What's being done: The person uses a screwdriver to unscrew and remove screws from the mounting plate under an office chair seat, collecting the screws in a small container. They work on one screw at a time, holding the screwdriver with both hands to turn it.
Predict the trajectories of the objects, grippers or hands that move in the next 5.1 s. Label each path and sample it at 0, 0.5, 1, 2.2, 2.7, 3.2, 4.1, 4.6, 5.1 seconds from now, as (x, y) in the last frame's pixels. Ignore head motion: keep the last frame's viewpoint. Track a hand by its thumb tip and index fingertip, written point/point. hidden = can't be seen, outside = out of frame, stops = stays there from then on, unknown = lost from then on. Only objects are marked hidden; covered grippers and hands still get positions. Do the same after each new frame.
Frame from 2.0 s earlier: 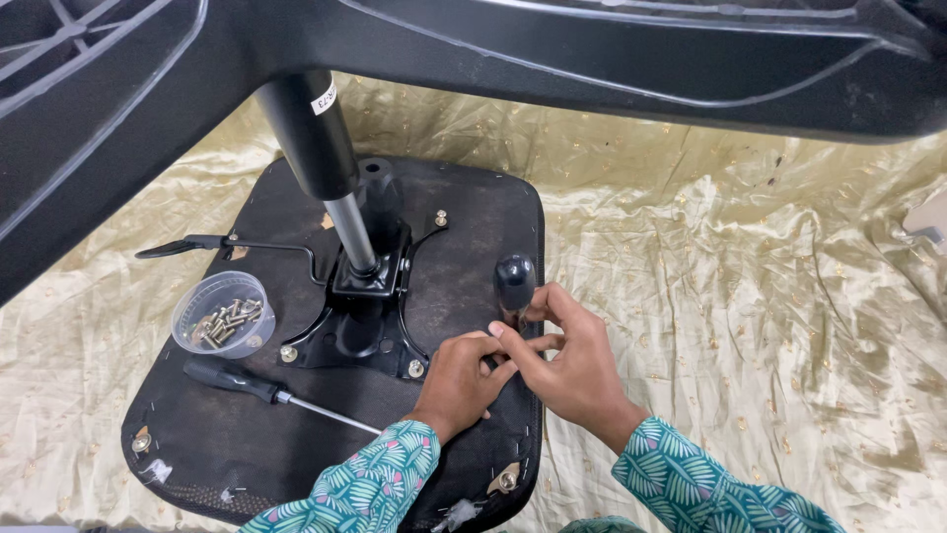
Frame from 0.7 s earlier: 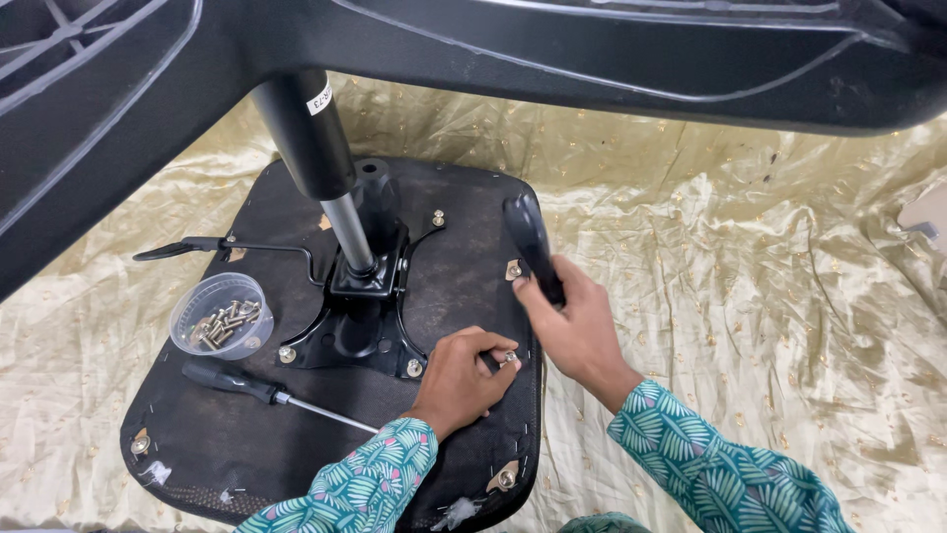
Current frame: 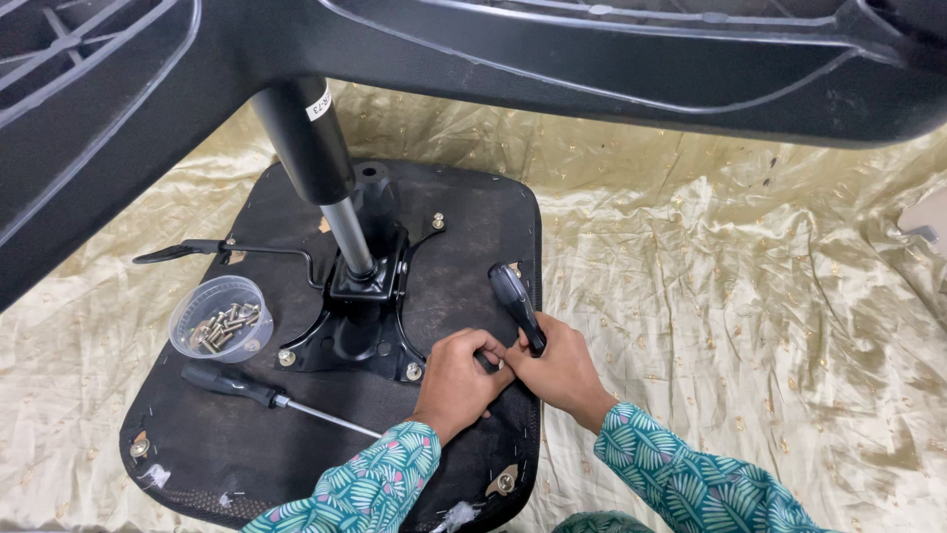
shorter black-handled screwdriver: (533, 335) (535, 334) (538, 299) (533, 304) (523, 312) (518, 307) (452, 342) (451, 334) (451, 334)
left hand: (513, 371)/(501, 362) (514, 366)/(503, 360) (519, 374)/(513, 361) (521, 368)/(514, 358) (518, 367)/(512, 360) (510, 386)/(510, 357) (457, 335)/(447, 323) (362, 344)/(361, 337) (258, 414)/(290, 395)
right hand: (510, 349)/(527, 352) (513, 341)/(524, 353) (515, 298)/(518, 284) (515, 315)/(507, 299) (498, 324)/(514, 308) (501, 315)/(521, 305) (460, 353)/(468, 325) (387, 399)/(397, 381) (372, 446)/(376, 438)

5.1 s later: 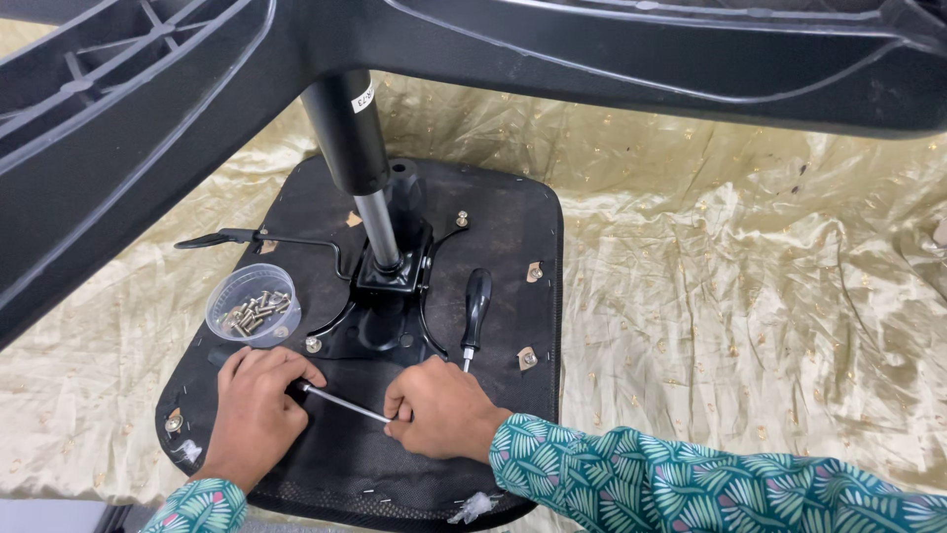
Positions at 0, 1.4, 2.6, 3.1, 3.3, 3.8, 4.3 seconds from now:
longer black-handled screwdriver: (302, 385) (530, 289) (575, 269) (561, 288) (560, 291) (558, 294) (566, 287)
left hand: (286, 399)/(316, 383) (493, 316)/(498, 271) (531, 365)/(527, 354) (534, 360)/(527, 354) stops
right hand: (394, 433)/(397, 426) (529, 295)/(496, 298) (557, 288)/(571, 279) (549, 308)/(553, 292) (543, 312)/(551, 300) (546, 312)/(544, 276) (556, 290)/(547, 265)

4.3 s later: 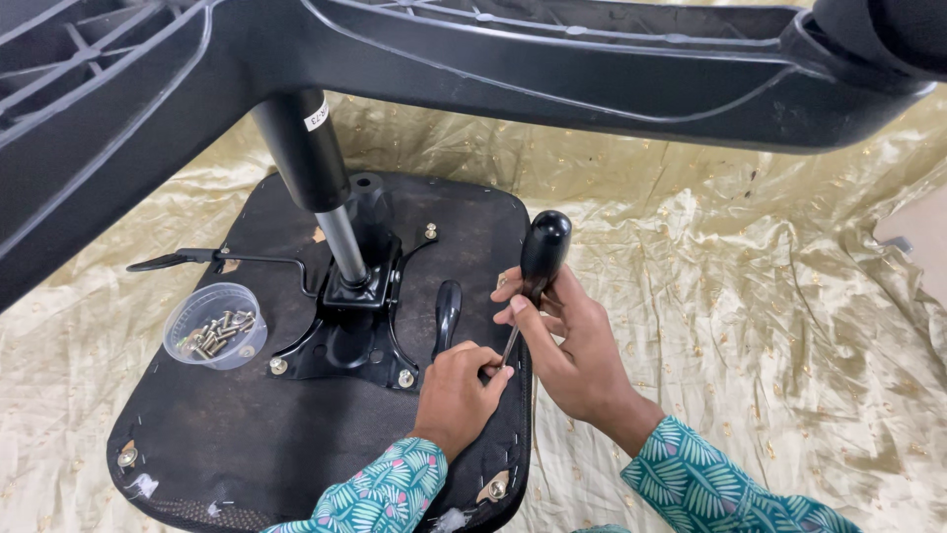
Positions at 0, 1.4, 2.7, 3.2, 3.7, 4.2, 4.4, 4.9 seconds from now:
longer black-handled screwdriver: (528, 301) (508, 299) (526, 345) (527, 359) (529, 360) (531, 360) (533, 357) (537, 318)
right hand: (521, 303)/(511, 278) (499, 313)/(479, 275) (496, 349)/(513, 365) (504, 362)/(520, 375) (504, 360)/(519, 374) (506, 358)/(519, 374) (509, 346)/(509, 362) (514, 307)/(516, 302)

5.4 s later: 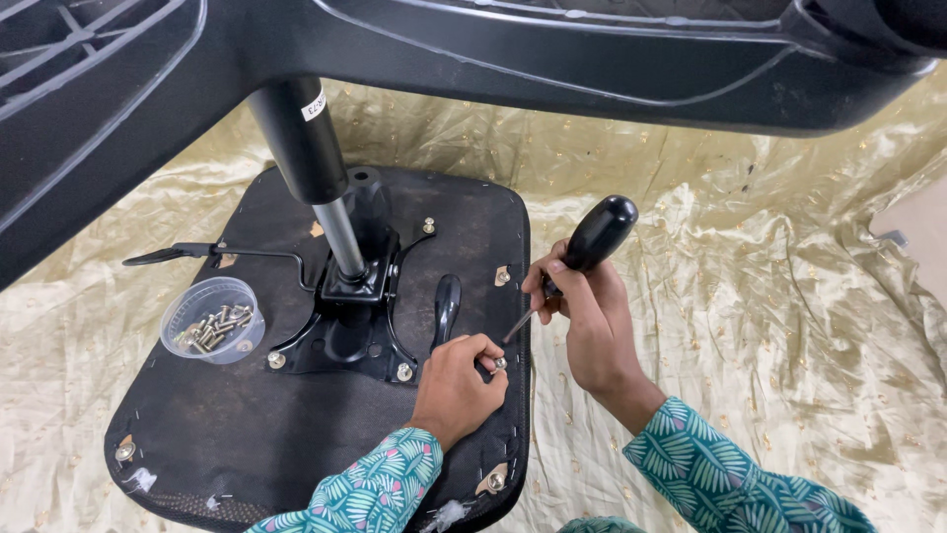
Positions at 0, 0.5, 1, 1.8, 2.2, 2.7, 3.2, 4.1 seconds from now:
longer black-handled screwdriver: (550, 289) (543, 303) (541, 293) (520, 304) stops
right hand: (560, 265)/(550, 265) (548, 280)/(536, 281) (532, 289)/(521, 274) (508, 307)/(498, 288) (503, 306)/(504, 281) (494, 305)/(505, 286) (490, 314)/(500, 293) (498, 308)/(506, 287)

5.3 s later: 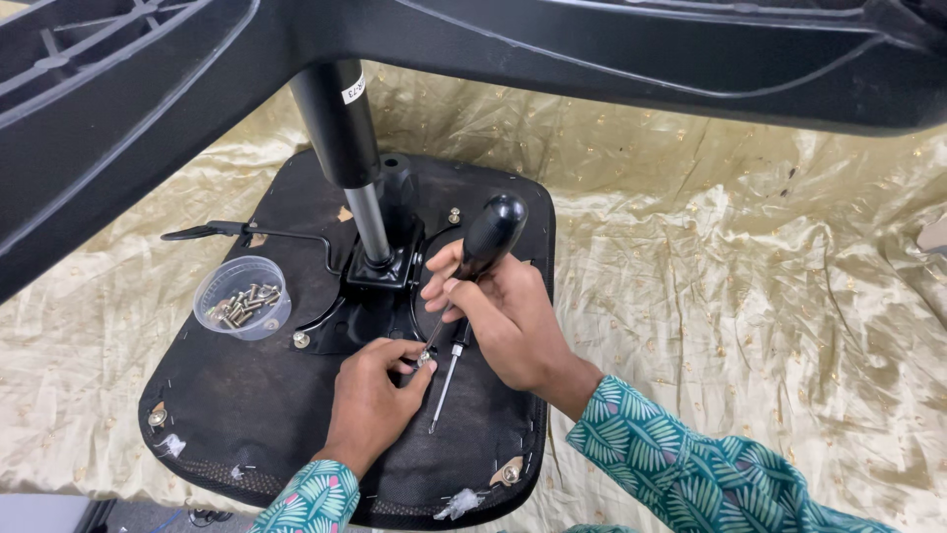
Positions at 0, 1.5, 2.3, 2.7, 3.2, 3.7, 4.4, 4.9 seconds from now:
longer black-handled screwdriver: (460, 281) (420, 286) (418, 281) (402, 293) (462, 314) (442, 344) stops
right hand: (457, 282)/(435, 267) (390, 307)/(404, 275) (402, 292)/(394, 274) (376, 315)/(399, 297) (430, 328)/(455, 330) (425, 354)/(437, 357) (429, 356)/(450, 359) (428, 356)/(447, 360)

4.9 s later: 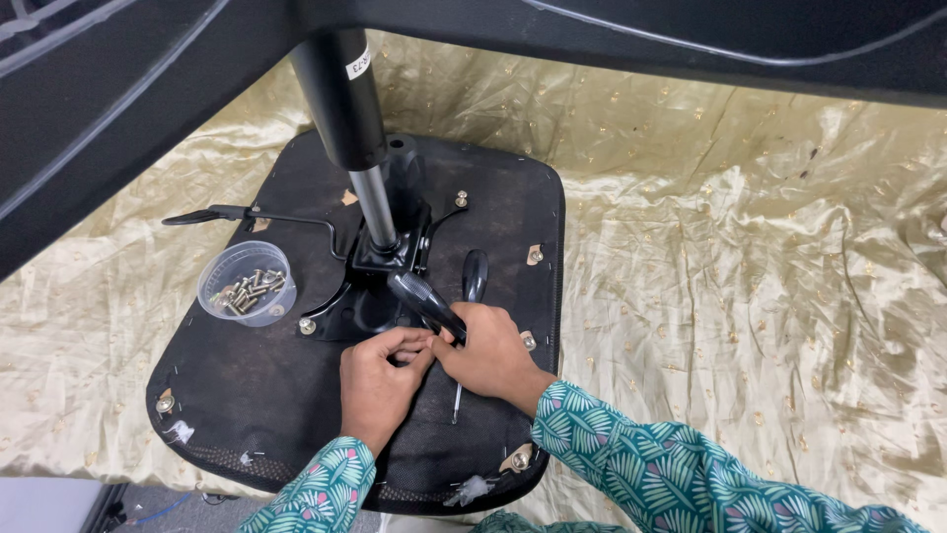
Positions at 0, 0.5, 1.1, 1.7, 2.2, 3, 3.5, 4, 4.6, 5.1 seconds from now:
longer black-handled screwdriver: (456, 330) (460, 327) (461, 329) (461, 289) (457, 240) (448, 256) (421, 246) (432, 249) (413, 258) (465, 294)
right hand: (437, 342)/(457, 346) (438, 338)/(454, 342) (437, 341)/(454, 346) (430, 285)/(439, 294) (434, 234)/(440, 240) (436, 257)/(421, 265) (401, 262)/(392, 246) (398, 273)/(406, 231) (390, 284)/(433, 271) (440, 308)/(457, 310)

